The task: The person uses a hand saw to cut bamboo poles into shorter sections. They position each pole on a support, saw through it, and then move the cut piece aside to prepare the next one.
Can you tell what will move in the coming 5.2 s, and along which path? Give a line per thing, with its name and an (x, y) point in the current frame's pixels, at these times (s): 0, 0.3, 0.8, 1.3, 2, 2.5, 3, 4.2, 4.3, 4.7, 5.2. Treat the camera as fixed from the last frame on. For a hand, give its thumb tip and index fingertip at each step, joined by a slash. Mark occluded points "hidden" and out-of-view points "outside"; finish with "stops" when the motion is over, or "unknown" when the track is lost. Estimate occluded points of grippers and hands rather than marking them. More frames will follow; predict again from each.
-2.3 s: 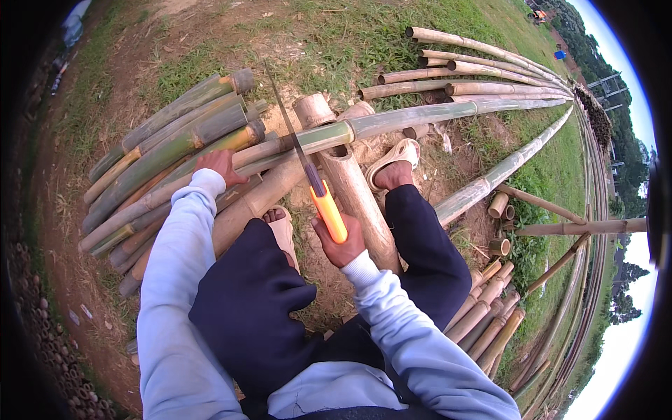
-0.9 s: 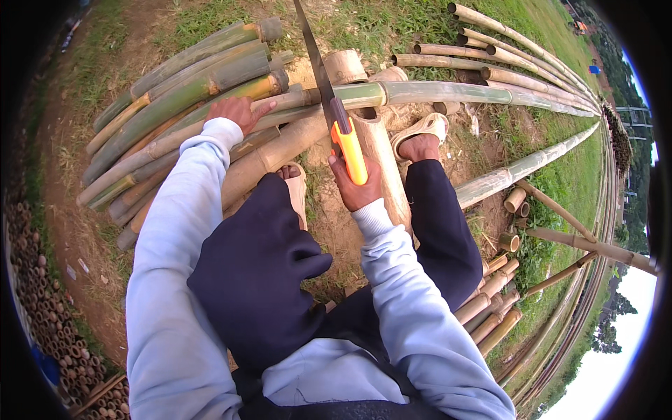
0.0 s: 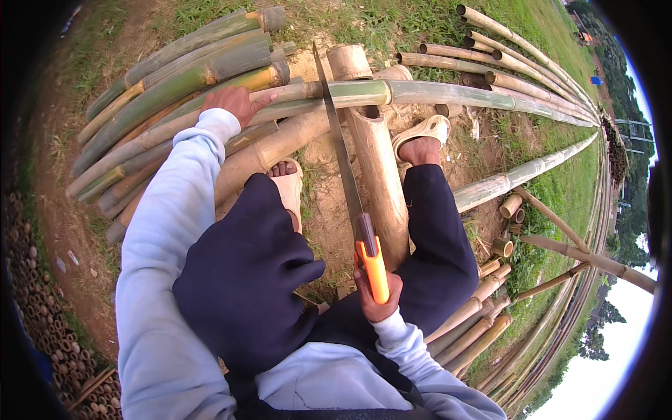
hand saw with orange handle: (356, 210) (338, 110) (339, 106) (339, 132) (358, 214) (349, 159) (333, 122) (344, 151) (359, 212) (336, 102) (341, 109)
long green bamboo pole: (452, 94) (457, 96) (458, 96) (456, 93) (454, 92) (458, 93) (468, 90) (462, 92) (460, 92) (462, 94) (460, 98)
thin tan bamboo strip: (184, 123) (182, 125) (221, 190) (221, 190) hidden hidden hidden hidden hidden hidden hidden
left hand: (275, 97)/(238, 111) (272, 104)/(248, 92) (257, 133)/(243, 94) (279, 111)/(244, 96) (277, 108)/(242, 95) (277, 108)/(244, 95) (274, 109)/(243, 97) (267, 97)/(244, 95) (263, 99)/(242, 95) (269, 94)/(245, 95) (272, 93)/(248, 93)
right hand: (352, 265)/(355, 266) (334, 163)/(337, 166) (335, 160)/(337, 164) (336, 196)/(340, 202) (362, 278)/(364, 270) (346, 225)/(348, 222) (332, 194)/(339, 198) (343, 215)/(347, 216) (356, 270)/(359, 272) (335, 167)/(337, 173) (338, 179)/(342, 183)

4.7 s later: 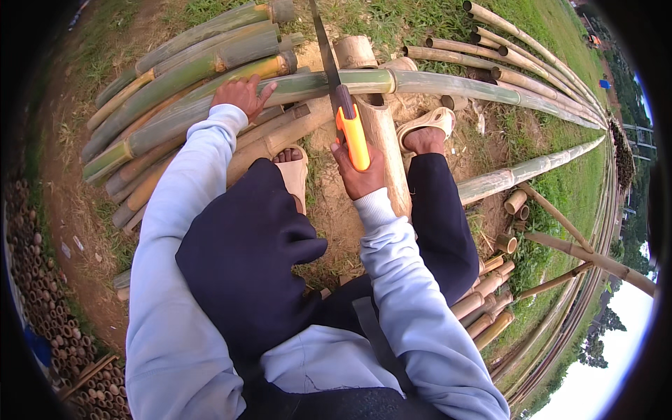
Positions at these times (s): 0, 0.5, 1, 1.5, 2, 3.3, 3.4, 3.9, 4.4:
hand saw with orange handle: (338, 92) (343, 100) (350, 163) (356, 188) (359, 207) (353, 141) (345, 129) (350, 130) (352, 134)
right hand: (336, 155)/(339, 161) (340, 167)/(344, 171) (350, 220)/(352, 221) (355, 246)/(359, 239) (361, 263)/(364, 250) (356, 208)/(358, 205) (346, 187)/(349, 188) (349, 191)/(353, 194) (354, 195)/(356, 196)

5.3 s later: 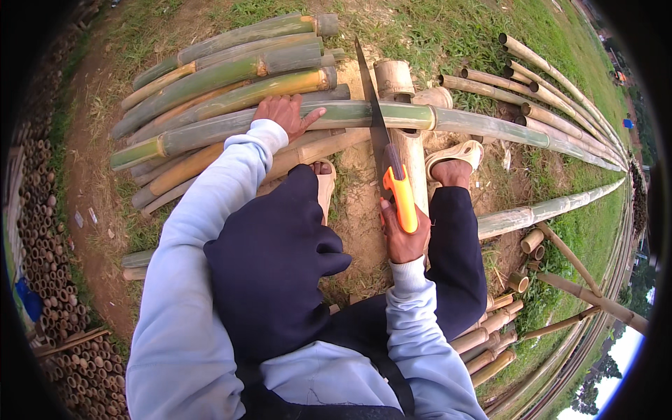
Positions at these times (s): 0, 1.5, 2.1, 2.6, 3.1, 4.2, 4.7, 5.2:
hand saw with orange handle: (385, 147) (378, 192) (380, 216) (382, 187) (375, 151) (374, 147) (376, 127) (376, 225)
right hand: (382, 201)/(384, 201) (369, 247)/(372, 245) (371, 269)/(377, 259) (372, 244)/(376, 237) (369, 211)/(373, 214) (368, 208)/(372, 212) (366, 190)/(371, 197) (364, 289)/(368, 292)

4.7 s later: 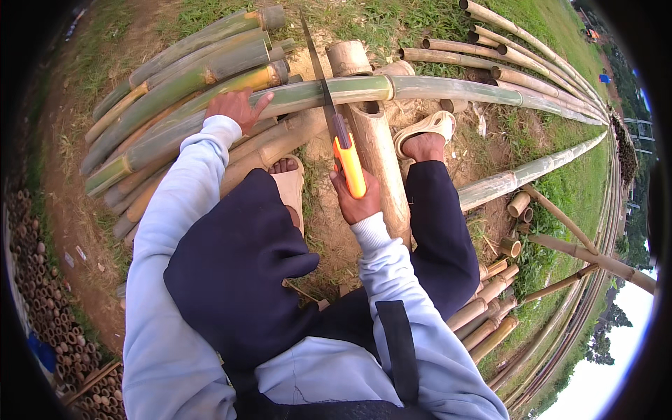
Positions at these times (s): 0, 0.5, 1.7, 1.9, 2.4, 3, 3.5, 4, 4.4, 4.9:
hand saw with orange handle: (333, 115) (349, 216) (350, 203) (338, 133) (341, 148) (405, 196) (436, 188) (463, 199) (485, 212) (485, 205)
long green bamboo pole: (460, 89) (457, 91) (455, 94) (459, 95) (458, 90) (473, 100) stops
green and tan bamboo section: hidden hidden (191, 136) (189, 143) (186, 141) (127, 238) (152, 284) (148, 294) stops
yellow and gray bamboo section: (146, 195) (146, 195) (146, 195) (146, 195) (146, 195) (146, 195) (146, 195) (163, 205) (172, 191) (139, 265)
left hand: (272, 96)/(245, 100) (273, 96)/(245, 99) (272, 109)/(245, 111) (273, 108)/(245, 110) (274, 108)/(245, 112) (207, 157)/(191, 160) (202, 236)/(191, 231) (249, 147)/(247, 133) (268, 124)/(272, 114) (265, 169)/(261, 154)
right hand: (333, 182)/(340, 188) (348, 283)/(353, 284) (348, 247)/(353, 242) (344, 197)/(349, 195) (345, 208)/(351, 205) (407, 281)/(403, 279) (427, 269)/(422, 273) (442, 275)/(441, 275) (458, 283)/(451, 288) (459, 276)/(453, 280)

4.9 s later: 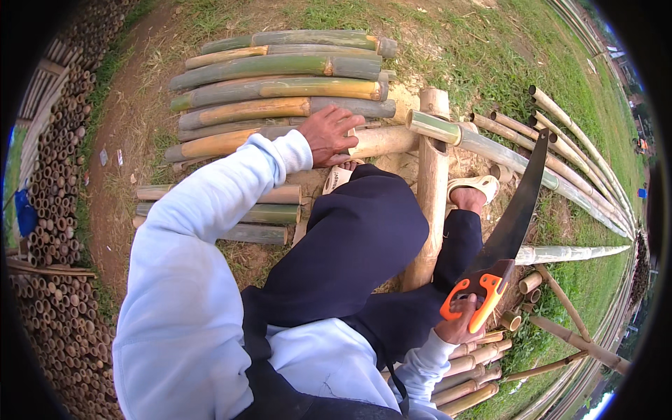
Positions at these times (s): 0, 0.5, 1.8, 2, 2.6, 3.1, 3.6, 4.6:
hand saw with orange handle: (508, 239) (510, 253) (520, 233) (516, 236) (517, 242) (521, 254) (538, 265) (522, 215)
long green bamboo pole: (514, 161) (514, 161) (514, 161) (514, 161) (514, 161) (518, 157) (527, 159) (459, 133)
thin tan bamboo strip: (194, 162) (194, 162) (194, 162) (194, 162) (194, 162) (194, 162) (194, 162) (265, 138)
yellow and gray bamboo section: (257, 136) (251, 142) (202, 245) (207, 259) (244, 258) stops
left hand: (345, 155)/(348, 141) (344, 162)/(348, 136) (267, 269)/(274, 243) (257, 273)/(266, 247) (308, 169)/(309, 163) (405, 136)/(411, 109) (401, 132)/(407, 112) (258, 143)/(252, 136)
right hand: (473, 298)/(467, 301) (480, 305)/(471, 309) (492, 291)/(488, 295) (487, 293)/(479, 298) (483, 298)/(475, 302) (487, 305)/(486, 303) (500, 318)/(492, 321) (493, 288)/(486, 292)

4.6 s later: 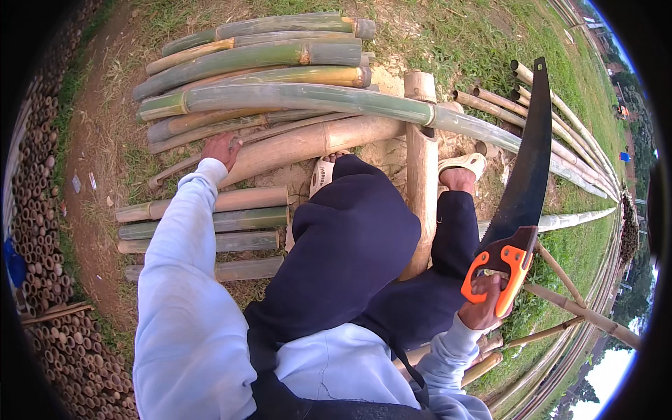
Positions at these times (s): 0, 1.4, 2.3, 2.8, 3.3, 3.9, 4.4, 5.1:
hand saw with orange handle: (522, 205) (518, 213) (517, 215) (462, 183) (438, 160) (461, 174) (452, 167) (423, 156)
long green bamboo pole: (457, 122) (448, 123) (450, 122) (489, 131) (510, 143) (506, 139) (503, 139) (483, 126)
thin tan bamboo strip: (247, 139) (278, 93) (287, 94) (284, 89) (282, 90) (269, 89) (268, 94) (260, 95)
left hand: (238, 143)/(230, 136) (290, 112)/(275, 87) (304, 108)/(288, 88) (304, 100)/(292, 82) (309, 109)/(306, 80) (359, 119)/(362, 87) (359, 120)/(354, 95) (352, 116)/(349, 93)
right hand: (496, 277)/(490, 281) (491, 280)/(482, 287) (488, 280)/(477, 287) (449, 246)/(447, 246) (420, 214)/(423, 208) (437, 227)/(444, 218) (431, 227)/(436, 221) (413, 218)/(415, 211)

